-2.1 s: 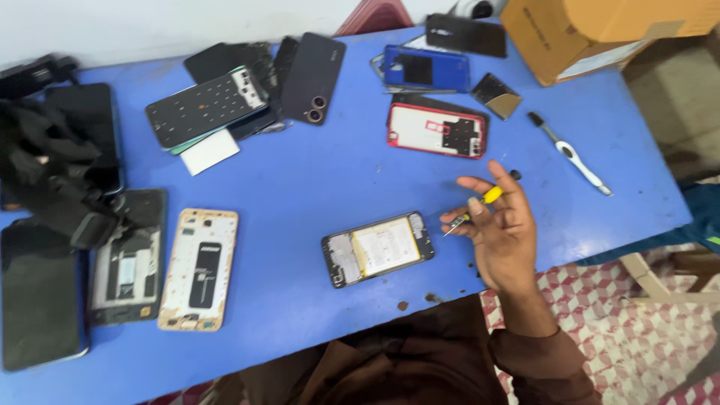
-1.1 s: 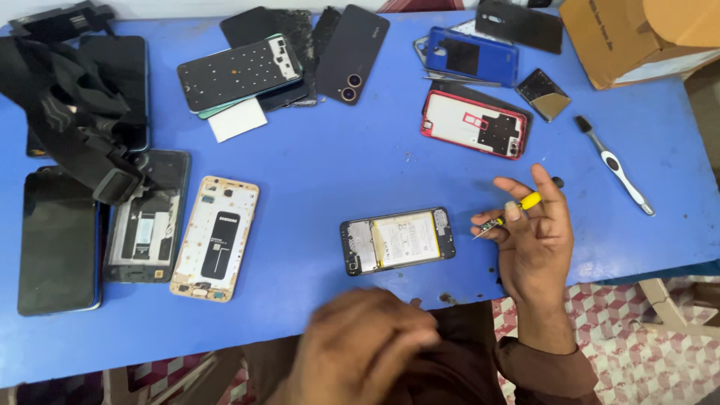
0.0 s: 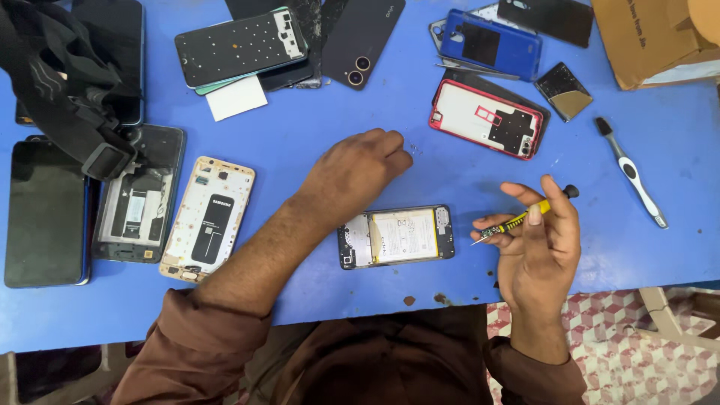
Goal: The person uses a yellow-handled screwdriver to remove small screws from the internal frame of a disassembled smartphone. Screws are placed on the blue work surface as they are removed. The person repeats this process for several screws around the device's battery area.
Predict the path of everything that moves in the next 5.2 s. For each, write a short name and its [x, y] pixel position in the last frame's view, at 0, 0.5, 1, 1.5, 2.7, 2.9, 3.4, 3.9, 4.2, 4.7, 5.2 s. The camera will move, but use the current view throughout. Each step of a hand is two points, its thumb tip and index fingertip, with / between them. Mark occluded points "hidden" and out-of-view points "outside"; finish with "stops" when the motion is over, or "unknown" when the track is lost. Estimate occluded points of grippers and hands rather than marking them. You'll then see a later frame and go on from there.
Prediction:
yellow and black screwdriver: [531, 213] [529, 219] [532, 220] [532, 224] [557, 364] [559, 381] [557, 387] [550, 392] [535, 373] [553, 328] [522, 224]
tiny metal screw: hidden hidden hidden hidden [438, 346] [437, 344] [438, 339] [439, 334] [437, 325] [445, 274] [452, 233]
left hand: [389, 173]/[396, 166] [389, 175]/[399, 167] [405, 170]/[401, 159] [402, 271]/[394, 265] [424, 326]/[416, 309] [423, 321]/[418, 305] [421, 318]/[419, 302] [424, 318]/[416, 303] [419, 309]/[411, 296] [427, 289]/[428, 262] [374, 252]/[361, 225]
right hand: [539, 212]/[544, 176] [537, 219]/[540, 186] [540, 221]/[541, 191] [536, 226]/[546, 200] [616, 375]/[534, 344] [577, 362]/[520, 336] outside/[532, 352] outside/[523, 355] [554, 392]/[514, 343] [546, 327]/[582, 324] [511, 234]/[569, 219]

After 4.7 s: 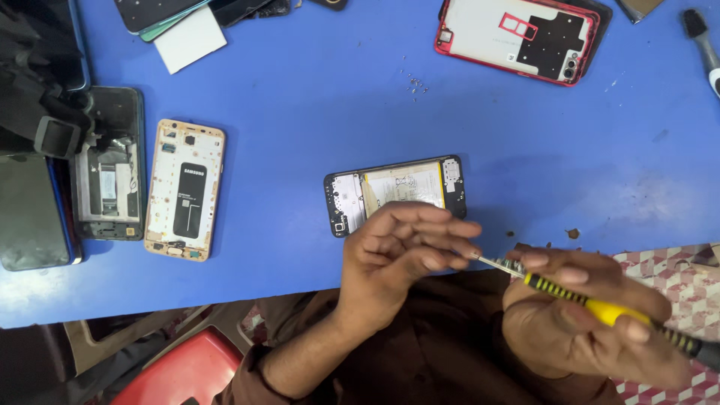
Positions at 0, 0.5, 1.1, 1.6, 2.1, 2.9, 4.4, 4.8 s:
yellow and black screwdriver: [596, 307] [576, 165] [556, 183] [566, 192] [570, 199] [572, 224] [538, 148] [520, 146]
tiny metal screw: [461, 230] [474, 173] [461, 200] [449, 223] [455, 229] [457, 230] [456, 154] [446, 153]
left hand: [437, 248]/[440, 215] [371, 206]/[350, 175] [432, 234]/[447, 208] [440, 233]/[436, 218] [458, 240]/[452, 218] [455, 236]/[445, 225] [377, 238]/[350, 159] [373, 242]/[354, 156]
right hand: [586, 303]/[640, 310] [556, 177]/[654, 161] [543, 193]/[679, 159] [552, 193]/[690, 170] [558, 204]/[663, 180] [551, 227]/[646, 215] [523, 148]/[625, 132] [511, 145]/[602, 129]

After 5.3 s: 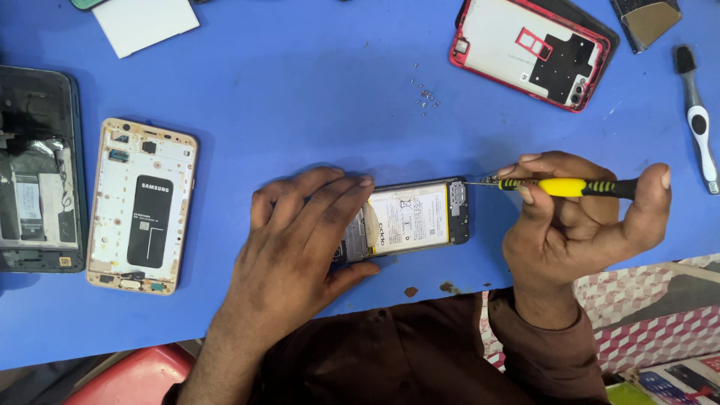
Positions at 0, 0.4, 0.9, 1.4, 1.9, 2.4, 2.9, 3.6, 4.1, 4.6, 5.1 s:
yellow and black screwdriver: [549, 187] [543, 187] [521, 194] [510, 185] [511, 182] [522, 191] [515, 186] [529, 187] [523, 187] [531, 186] [523, 193]
left hand: [378, 277]/[364, 184] [377, 276]/[363, 184] [372, 274]/[359, 186] [365, 271]/[355, 189] [365, 269]/[357, 191] [368, 270]/[361, 190] stops
right hand: [537, 183]/[651, 183] [527, 182]/[637, 182] [499, 188]/[585, 176] [484, 184]/[549, 158] [493, 189]/[558, 151] [494, 183]/[570, 144] [476, 201]/[554, 152] [503, 191]/[566, 151] [490, 208]/[556, 156] [498, 186]/[577, 138] [492, 187]/[567, 161]

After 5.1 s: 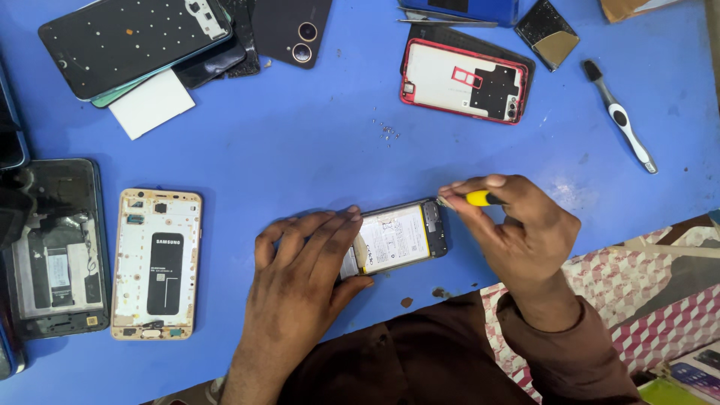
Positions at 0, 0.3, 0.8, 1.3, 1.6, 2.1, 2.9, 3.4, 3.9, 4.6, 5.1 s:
yellow and black screwdriver: [472, 198] [451, 208] [461, 204] [468, 203] [475, 203] [468, 204] [478, 193] [465, 206] [474, 200] stops
right hand: [452, 199]/[491, 167] [455, 204]/[453, 190] [464, 200]/[477, 184] [469, 206]/[485, 169] [456, 210]/[494, 173] [470, 199]/[482, 179] [470, 189]/[507, 153] [454, 209]/[480, 185] [453, 205]/[497, 171] [488, 195]/[488, 181] [475, 190]/[488, 173]

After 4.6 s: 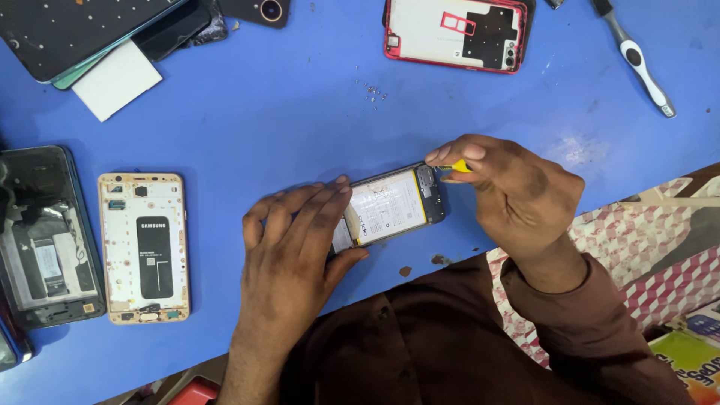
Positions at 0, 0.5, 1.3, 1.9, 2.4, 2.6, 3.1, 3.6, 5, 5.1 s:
yellow and black screwdriver: [458, 165] [459, 163] [568, 123] [567, 122] [551, 125] [551, 127] [554, 128] [552, 129] [546, 139] [547, 139]
left hand: [366, 254]/[341, 192] [368, 257]/[341, 194] [369, 257]/[337, 187] [390, 108]/[373, 108] [368, 106]/[372, 108] [364, 104]/[372, 108] [361, 87]/[369, 95] [370, 107]/[367, 102] [386, 127]/[379, 120] [378, 127]/[381, 115]
right hand: [479, 157]/[472, 140] [465, 153]/[473, 131] [562, 120]/[643, 88] [566, 113]/[623, 84] [550, 127]/[613, 89] [551, 129]/[610, 92] [553, 135]/[613, 98] [551, 136]/[606, 96] [546, 148]/[604, 110] [546, 148]/[604, 112]

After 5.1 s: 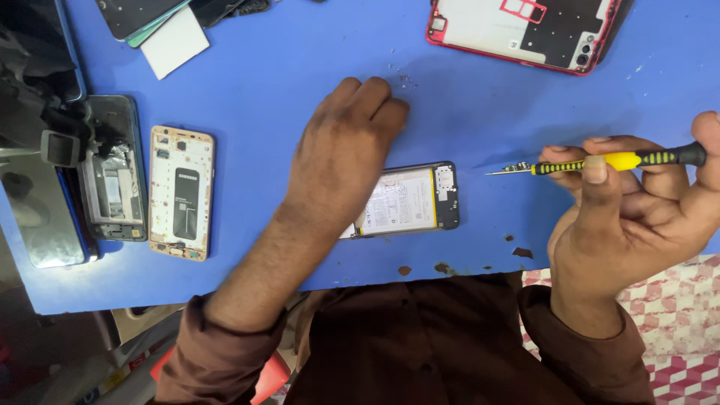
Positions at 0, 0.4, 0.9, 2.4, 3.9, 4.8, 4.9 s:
yellow and black screwdriver: [599, 163] [590, 167] [596, 167] [593, 159] [595, 262] [576, 288] [583, 289]
left hand: [392, 129]/[395, 118] [381, 128]/[390, 116] [389, 123]/[384, 114] [384, 70]/[391, 66] [424, 246]/[438, 247] [427, 249]/[442, 248] [432, 248]/[443, 249]
right hand: [594, 173]/[687, 138] [590, 172]/[679, 139] [596, 165]/[663, 143] [592, 147]/[579, 163] [618, 263]/[624, 243] [586, 288]/[693, 289] [593, 281]/[717, 290]

